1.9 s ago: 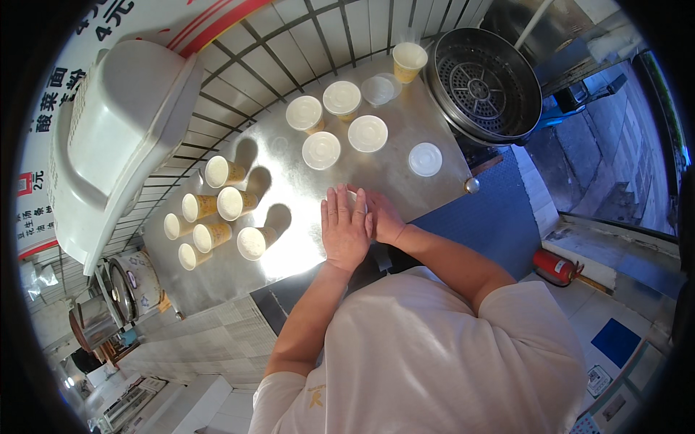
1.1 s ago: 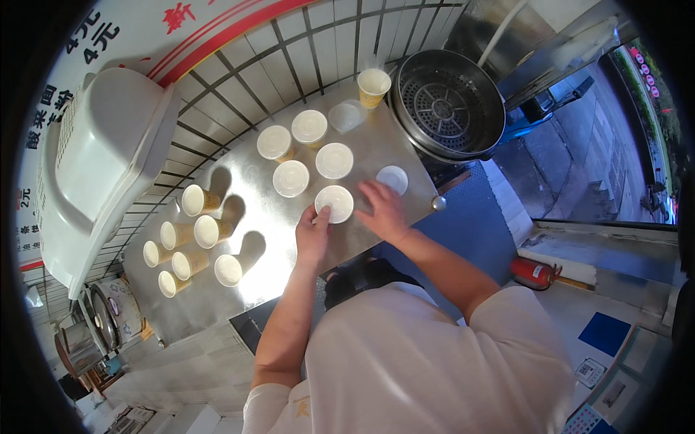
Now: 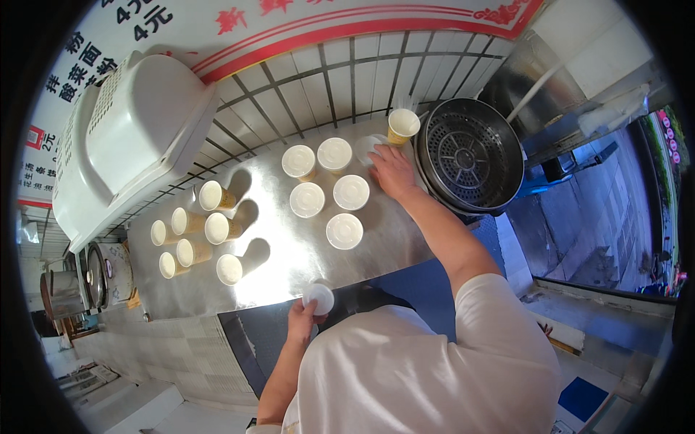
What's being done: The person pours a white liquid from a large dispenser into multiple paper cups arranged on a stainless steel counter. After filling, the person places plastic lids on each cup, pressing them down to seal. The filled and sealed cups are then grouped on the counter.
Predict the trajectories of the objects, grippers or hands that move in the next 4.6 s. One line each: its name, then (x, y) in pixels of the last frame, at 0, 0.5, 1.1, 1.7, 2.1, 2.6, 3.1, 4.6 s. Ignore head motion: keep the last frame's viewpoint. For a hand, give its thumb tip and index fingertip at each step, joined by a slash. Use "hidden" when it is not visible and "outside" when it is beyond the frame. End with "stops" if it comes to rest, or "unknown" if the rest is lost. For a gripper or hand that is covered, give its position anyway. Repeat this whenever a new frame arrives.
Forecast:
stack of clear plastic lids: (318, 298) (314, 274) (314, 251) stops
clear plastic lid: (370, 150) (393, 217) (385, 228) (293, 293) (237, 315) (216, 292) (228, 268) (244, 271)
clear plastic lid: (377, 146) (400, 213) (377, 237) stops
left hand: (315, 300)/(318, 297) (312, 276)/(312, 274) (310, 272)/(302, 265) (283, 290)/(295, 289) (231, 306)/(240, 304) (215, 291)/(217, 293) (240, 278)/(234, 277) (267, 286)/(257, 262)
right hand: (374, 171)/(373, 157) (394, 233)/(397, 231) (401, 223)/(405, 221) (308, 279)/(311, 276) (249, 304)/(253, 304) (264, 288)/(274, 273) (251, 276)/(249, 251) (259, 279)/(257, 259)

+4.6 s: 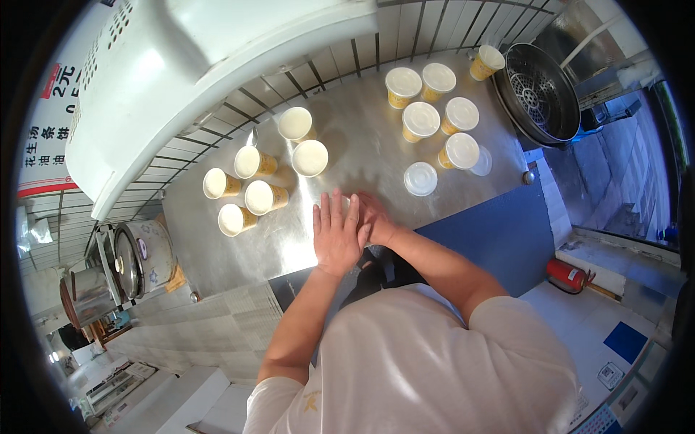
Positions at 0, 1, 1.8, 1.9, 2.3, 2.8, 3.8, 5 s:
yellow paper cup: (340, 210) (350, 104) stops
yellow paper cup: (311, 158) (311, 158) (311, 158) (311, 158) (311, 158) (311, 158) (319, 164) (363, 193)
stack of clear plastic lids: (420, 179) (421, 176) (371, 216) (362, 219) (350, 221) (335, 227) stops
clear plastic lid: (340, 209) (350, 100) stops
clear plastic lid: hidden hidden hidden hidden (337, 226) (327, 230) (339, 291) (362, 193)
left hand: (363, 226)/(354, 197) (326, 275)/(309, 256) (371, 223)/(373, 210) (361, 221)/(366, 214) (321, 224)/(318, 224) (325, 234)/(333, 239) (336, 280)/(347, 280) (379, 207)/(360, 175)
right hand: (345, 223)/(341, 200) (387, 186)/(395, 172) (372, 225)/(370, 227) (366, 226)/(365, 228) (358, 238)/(364, 236) (341, 252)/(344, 246) (322, 185)/(325, 159) (361, 205)/(358, 180)

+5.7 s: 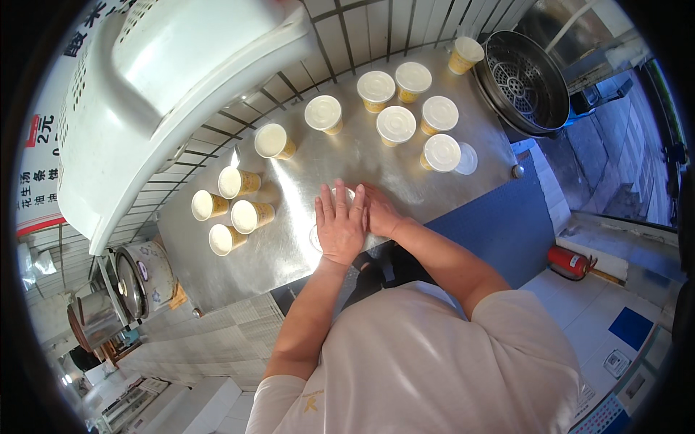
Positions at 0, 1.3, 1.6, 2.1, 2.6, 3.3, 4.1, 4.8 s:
yellow paper cup: (345, 206) (348, 157) stops
yellow paper cup: (274, 142) (274, 142) (274, 142) (274, 142) (274, 142) (274, 142) (282, 138) (304, 196)
stack of clear plastic lids: (323, 237) (332, 223) (318, 233) (317, 248) (302, 250) (289, 255) stops
clear plastic lid: (345, 205) (346, 157) stops
clear plastic lid: hidden hidden hidden hidden (314, 241) (303, 256) (307, 326) (280, 262)
left hand: (365, 210)/(358, 185) (337, 241)/(326, 234) (321, 241)/(316, 234) (325, 253)/(323, 245) (287, 245)/(296, 244) (299, 250)/(310, 251) (301, 312)/(314, 311) (276, 256)/(279, 258)
right hand: (348, 214)/(340, 188) (341, 220)/(344, 223) (335, 224)/(338, 223) (319, 240)/(322, 247) (323, 253)/(327, 250) (327, 268)/(324, 262) (283, 156)/(301, 129) (311, 209)/(319, 181)

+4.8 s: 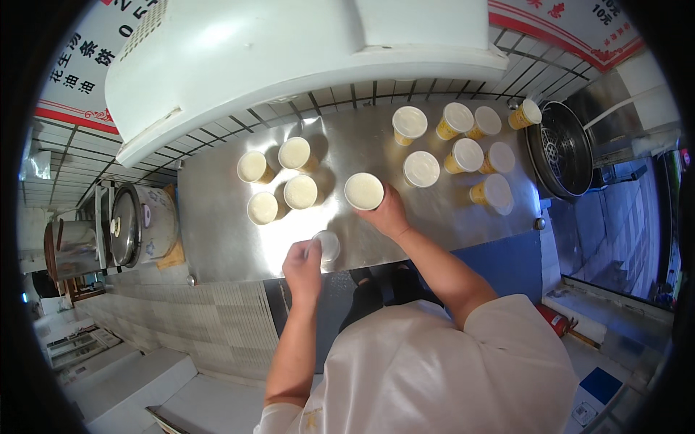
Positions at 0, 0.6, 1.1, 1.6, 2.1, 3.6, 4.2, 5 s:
yellow paper cup: (364, 192) (369, 227) (374, 227) (376, 226) (422, 217) (430, 214) stops
stack of clear plastic lids: (324, 246) (324, 246) (324, 246) (324, 246) (320, 245) (257, 251) (218, 267) (260, 281)
clear plastic lid: (504, 204) (504, 204) (504, 204) (504, 204) (504, 204) (303, 249) (252, 236) (252, 236)
clear plastic lid: (325, 248) (381, 225) (383, 226) (384, 225) (425, 217) (431, 214) stops
left hand: (315, 242)/(316, 245) (380, 243)/(375, 230) (388, 237)/(377, 205) (386, 234)/(384, 209) (336, 258)/(314, 234) (269, 259)/(245, 242) (229, 275)/(205, 253) (262, 294)/(261, 267)
right hand: (357, 207)/(372, 184) (365, 238)/(368, 214) (365, 235)/(367, 209) (367, 234)/(366, 211) (405, 229)/(420, 206) (316, 263)/(312, 250) (234, 260)/(236, 254) (267, 273)/(273, 283)

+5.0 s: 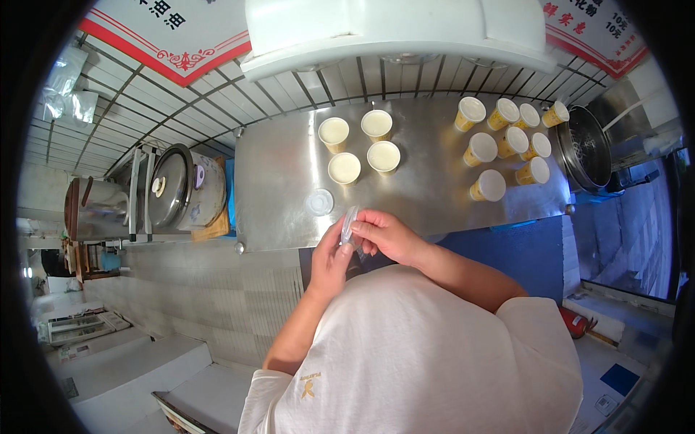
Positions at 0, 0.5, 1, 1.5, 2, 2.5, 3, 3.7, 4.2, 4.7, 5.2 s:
yellow paper cup: (383, 157) (383, 157) (383, 157) (383, 158) (403, 191) (409, 197) (416, 197) (431, 134) (430, 116) stops
stack of clear plastic lids: (351, 227) (352, 222) (356, 215) (356, 215) (356, 215) (356, 215) (356, 215) (358, 215) (360, 216) (369, 220) (363, 215)
clear plastic lid: hidden (306, 252) (313, 277) (315, 278) (395, 172) (429, 184) (424, 192) (431, 133) (432, 113) stops
left hand: (349, 242)/(348, 217) (297, 249)/(304, 252) (313, 266)/(319, 270) (309, 272)/(311, 278) (384, 190)/(385, 180) (418, 216)/(416, 190) (420, 212)/(420, 186) (368, 238)/(361, 209) (367, 233)/(360, 208) (373, 232)/(360, 207) (349, 208)/(351, 205)
right hand: (353, 223)/(356, 236) (350, 244)/(352, 240) (383, 208)/(394, 200) (374, 179)/(392, 152) (392, 208)/(406, 181) (401, 212)/(407, 188) (401, 210)/(404, 189) (413, 149)/(433, 136) (403, 193)/(409, 187) (378, 223)/(382, 221) (370, 224)/(372, 225)

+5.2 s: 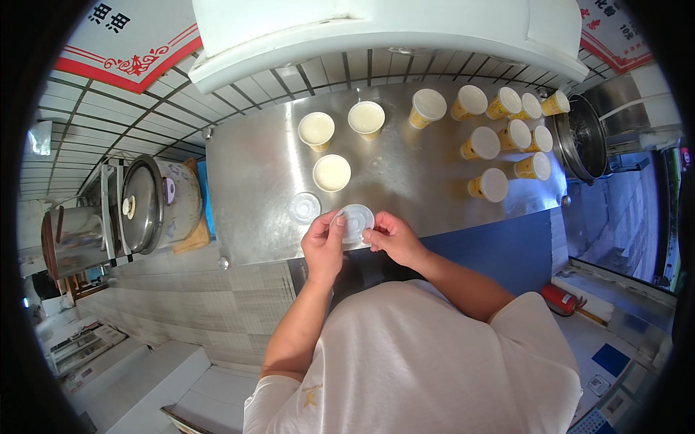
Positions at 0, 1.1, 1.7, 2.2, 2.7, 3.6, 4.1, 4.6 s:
yellow paper cup: (366, 118) (366, 118) (366, 118) (366, 118) (366, 118) (366, 118) (367, 119) (394, 151)
stack of clear plastic lids: (355, 224) (351, 236) (351, 247) (348, 236) (366, 236) (345, 213) stops
clear plastic lid: hidden hidden hidden hidden hidden (314, 275) (334, 285) (350, 239)
left hand: (340, 219)/(341, 213) (347, 227)/(348, 217) (351, 235)/(347, 231) (350, 236)/(345, 226) (354, 251)/(359, 241) (297, 274)/(300, 268) (320, 283)/(330, 286) (343, 245)/(340, 248)
right hand: (363, 232)/(365, 231) (369, 228)/(374, 224) (364, 236)/(370, 231) (357, 230)/(353, 231) (359, 248)/(363, 245) (366, 197)/(375, 181) (358, 141)/(378, 114) (382, 170)/(402, 143)

